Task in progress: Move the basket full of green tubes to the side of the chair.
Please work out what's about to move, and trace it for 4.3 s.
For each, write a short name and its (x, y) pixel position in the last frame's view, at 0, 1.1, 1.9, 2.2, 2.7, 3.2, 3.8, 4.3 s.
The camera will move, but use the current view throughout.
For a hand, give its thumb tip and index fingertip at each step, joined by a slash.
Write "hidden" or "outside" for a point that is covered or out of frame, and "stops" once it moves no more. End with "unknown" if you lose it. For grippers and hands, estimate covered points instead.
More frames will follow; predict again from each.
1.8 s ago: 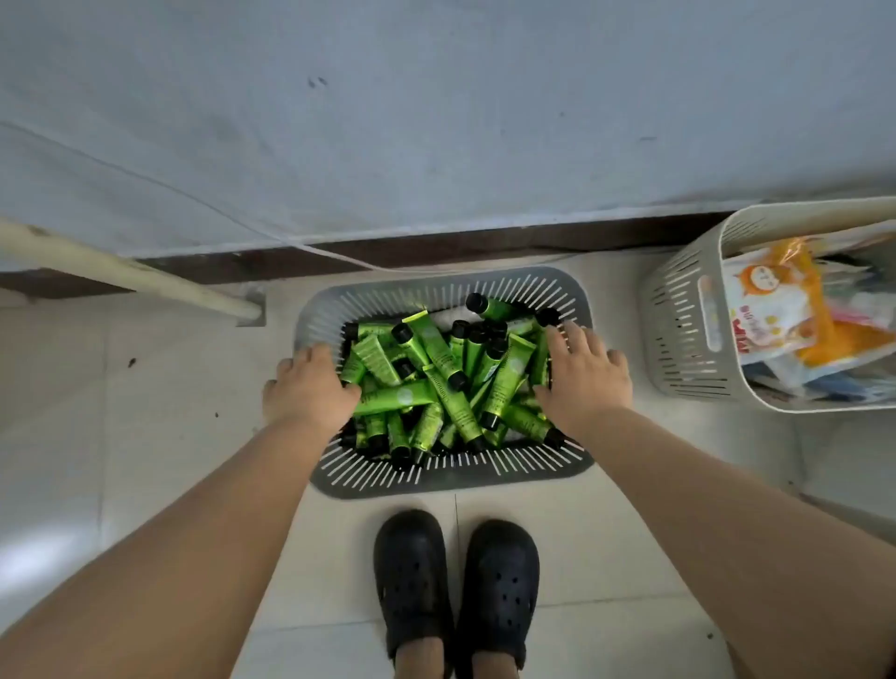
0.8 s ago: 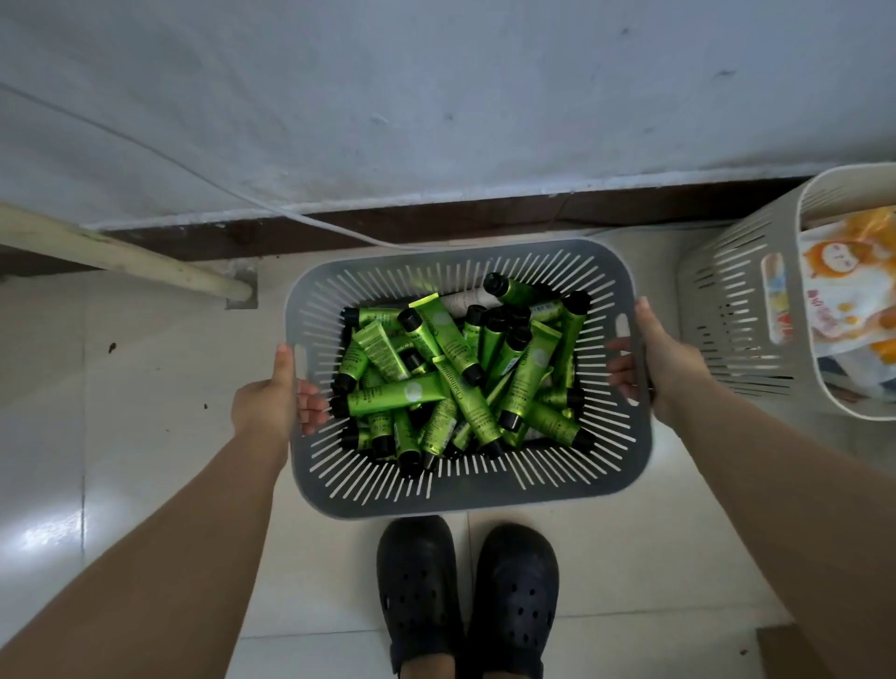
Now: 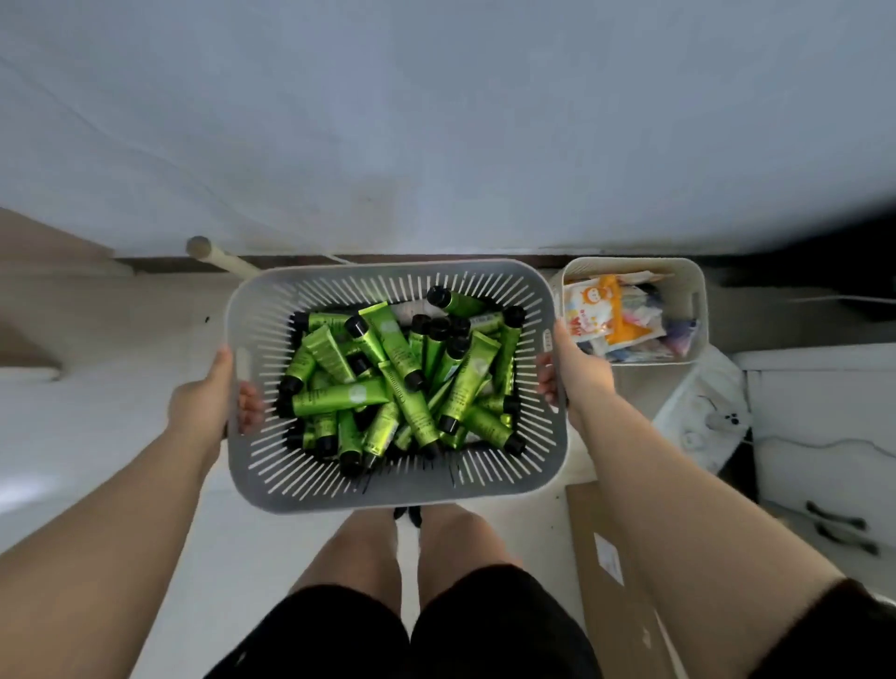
gray plastic basket: (396, 384) (129, 539) outside outside outside outside outside outside
left hand: (224, 341)/(252, 388) outside outside outside outside outside outside outside
right hand: (551, 318)/(536, 363) (241, 312)/(284, 368) outside outside outside outside outside outside

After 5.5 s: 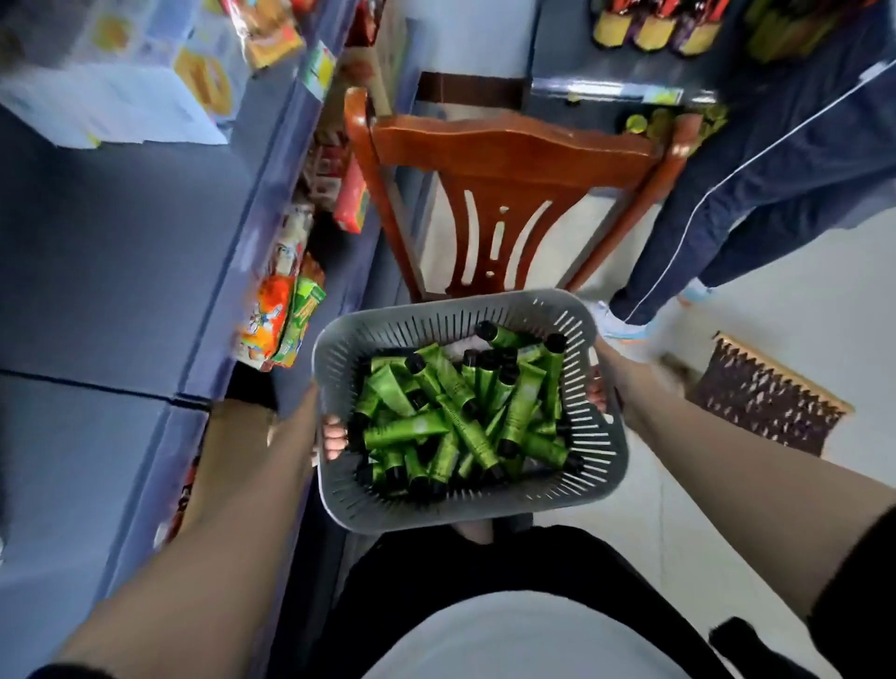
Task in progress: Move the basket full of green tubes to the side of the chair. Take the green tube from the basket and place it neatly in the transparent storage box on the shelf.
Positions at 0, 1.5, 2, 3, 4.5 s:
gray plastic basket: (468, 412) (461, 336) stops
green hand cream tube: (402, 430) (402, 430) (440, 361) (412, 362) hidden
green hand cream tube: (521, 409) (521, 409) (540, 392) (479, 385) hidden
left hand: (315, 380)/(336, 422) (417, 351)/(411, 333) (437, 369)/(437, 354) (430, 355)/(409, 344) unknown
right hand: (586, 333)/(591, 375) (505, 371)/(519, 358) (478, 384)/(484, 387) (453, 361)/(471, 370) unknown

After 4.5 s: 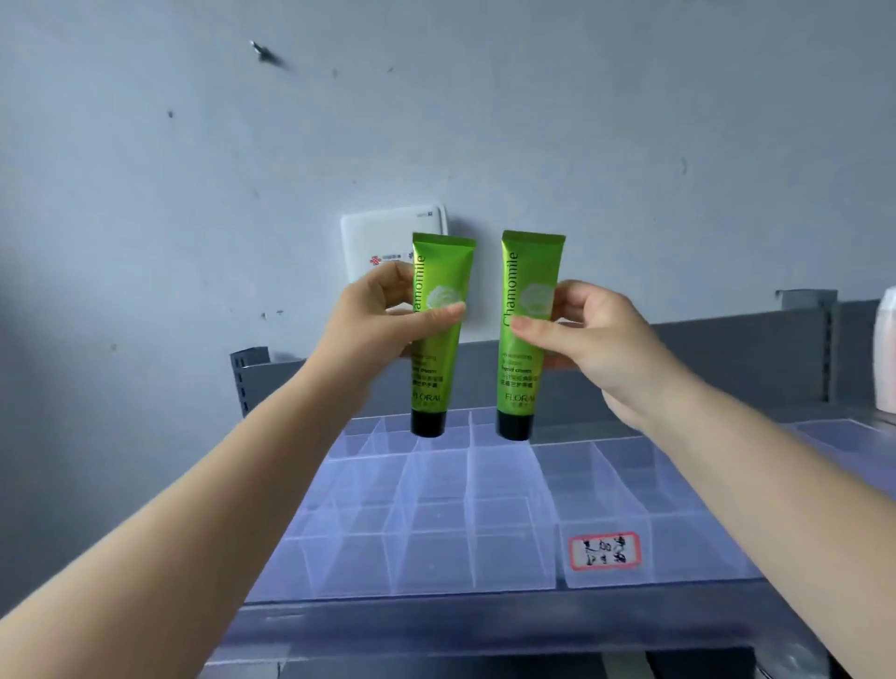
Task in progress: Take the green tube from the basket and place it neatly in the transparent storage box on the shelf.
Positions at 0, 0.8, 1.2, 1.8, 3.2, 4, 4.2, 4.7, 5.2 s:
green hand cream tube: (437, 333) (280, 372) (292, 402) (296, 400) hidden hidden hidden hidden hidden
green hand cream tube: (525, 333) (303, 370) (305, 395) (283, 415) hidden hidden hidden hidden hidden
left hand: (462, 309)/(443, 290) (301, 354)/(292, 349) (311, 385)/(306, 378) (291, 392)/(308, 385) outside unknown
right hand: (505, 321)/(511, 309) (298, 365)/(301, 352) (301, 395)/(307, 382) (295, 409)/(309, 396) outside unknown

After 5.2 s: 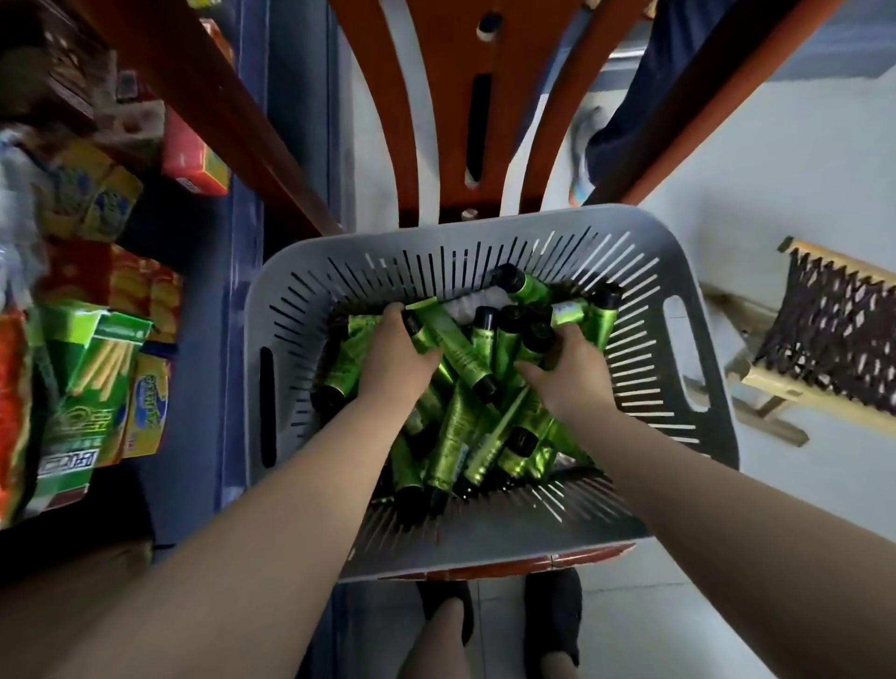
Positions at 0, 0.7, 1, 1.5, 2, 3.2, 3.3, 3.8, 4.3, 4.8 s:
green hand cream tube: (428, 350) (403, 366) (413, 370) (377, 374) hidden hidden hidden hidden hidden hidden
left hand: (441, 344)/(402, 300) (393, 349)/(366, 338) (407, 361)/(381, 349) (346, 368)/(338, 376) unknown
right hand: (519, 360)/(553, 328) (529, 355)/(550, 322) (513, 342)/(547, 322) (556, 311)/(566, 329) unknown

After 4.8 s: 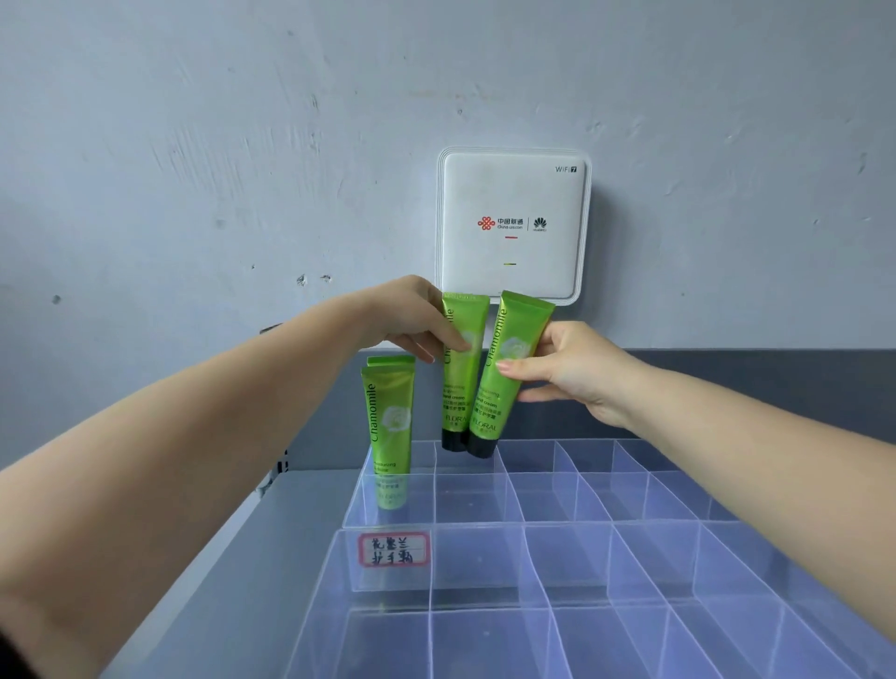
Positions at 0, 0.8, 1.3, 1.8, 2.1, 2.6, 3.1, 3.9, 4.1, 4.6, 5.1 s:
green hand cream tube: (461, 370) (448, 414) (461, 409) stops
green hand cream tube: (504, 372) (473, 430) (481, 427) stops
left hand: (465, 354)/(455, 338) (445, 384)/(449, 383) (487, 325)/(481, 281) outside outside unknown
right hand: (492, 369)/(491, 353) (467, 431)/(462, 415) (561, 407)/(559, 350) outside outside unknown

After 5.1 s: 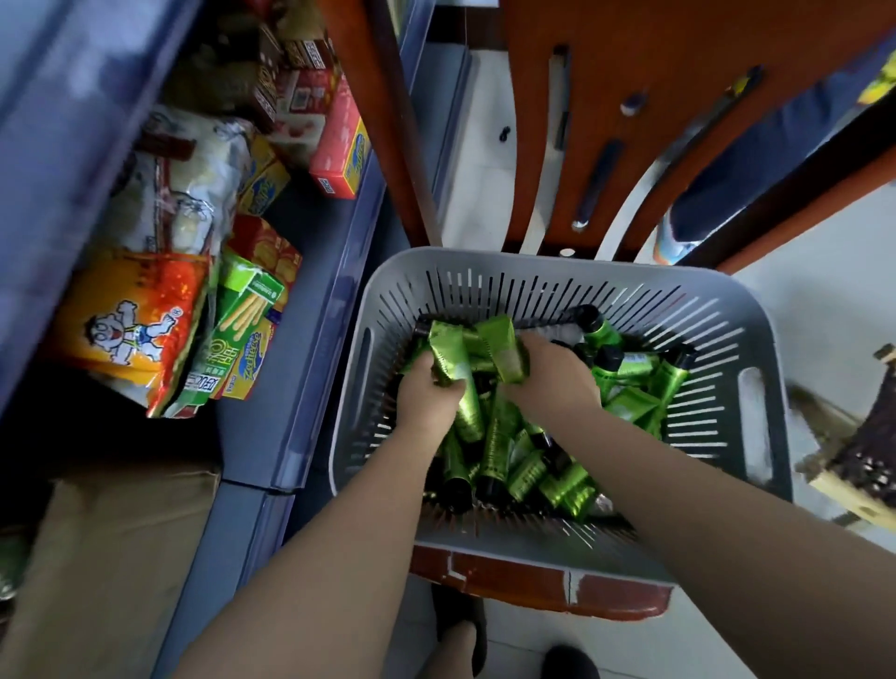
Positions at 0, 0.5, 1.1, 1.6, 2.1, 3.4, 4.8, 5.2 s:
green hand cream tube: (505, 357) outside hidden hidden hidden hidden hidden hidden
right hand: (504, 382)/(513, 344) (771, 319)/(781, 117) unknown

